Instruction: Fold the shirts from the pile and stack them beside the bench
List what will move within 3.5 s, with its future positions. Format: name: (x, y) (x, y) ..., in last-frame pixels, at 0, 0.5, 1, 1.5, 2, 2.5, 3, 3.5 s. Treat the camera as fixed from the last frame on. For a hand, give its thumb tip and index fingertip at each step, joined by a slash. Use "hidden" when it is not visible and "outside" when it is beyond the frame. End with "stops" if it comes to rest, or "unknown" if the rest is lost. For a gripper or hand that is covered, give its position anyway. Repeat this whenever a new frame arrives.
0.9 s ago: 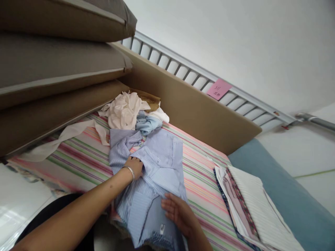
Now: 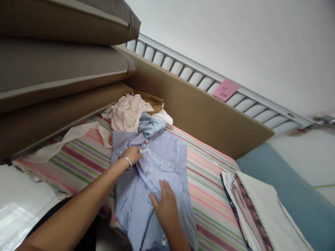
blue striped shirt: (154, 184) (160, 190) (169, 186) (167, 180) (163, 177) (158, 176) (156, 175) (157, 184)
left hand: (142, 155)/(140, 157) (164, 148)/(159, 151) (193, 144)/(190, 147) (190, 149)/(187, 151) (192, 165)/(189, 159) (193, 174)/(188, 163) (188, 167)/(185, 157) (168, 161)/(171, 150)
right hand: (154, 194)/(160, 181) (172, 205)/(169, 188) (186, 193)/(180, 190) (186, 196)/(189, 184) (186, 197)/(187, 185) (171, 205)/(179, 190) (167, 205)/(173, 192) (170, 205)/(175, 192)

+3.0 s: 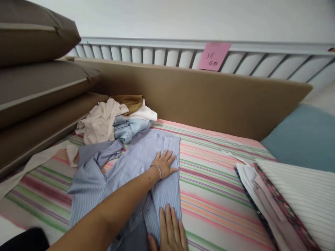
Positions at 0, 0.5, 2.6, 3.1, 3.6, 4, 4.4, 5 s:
blue striped shirt: (135, 188) (131, 202) (137, 199) (128, 200) (127, 207) (130, 204) (126, 208) (127, 211)
left hand: (179, 169)/(176, 156) (142, 168)/(145, 154) outside outside outside outside outside outside
right hand: (149, 230)/(160, 209) (151, 231)/(161, 208) (174, 151)/(176, 155) (159, 242)/(149, 241) (156, 224)/(159, 202) (161, 179)/(162, 173) (167, 159)/(168, 161) outside

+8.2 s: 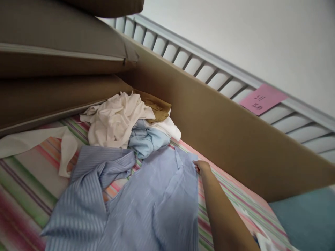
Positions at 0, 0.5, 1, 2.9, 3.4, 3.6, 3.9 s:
blue striped shirt: (137, 213) (140, 216) (132, 246) outside outside outside outside
right hand: (195, 155)/(195, 157) (198, 152)/(199, 150) outside/(202, 239) unknown

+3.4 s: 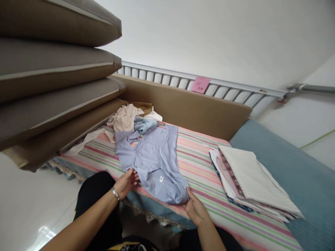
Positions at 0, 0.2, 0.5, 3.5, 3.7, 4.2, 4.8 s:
blue striped shirt: (155, 162) (156, 165) (154, 167) (152, 151) (155, 152) (161, 154) (157, 149)
left hand: (135, 168)/(136, 174) (137, 172)/(138, 177) (134, 199)/(135, 190) unknown
right hand: (186, 187)/(181, 186) (188, 189)/(185, 189) (178, 215)/(174, 205) (148, 133)/(147, 134) (153, 130)/(153, 132) (164, 131)/(166, 131) (142, 140)/(145, 135)

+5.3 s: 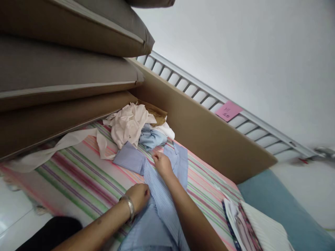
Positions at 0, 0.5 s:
left hand: (148, 196)/(150, 200) (155, 219)/(159, 221)
right hand: (154, 157)/(151, 159) (130, 159)/(130, 160)

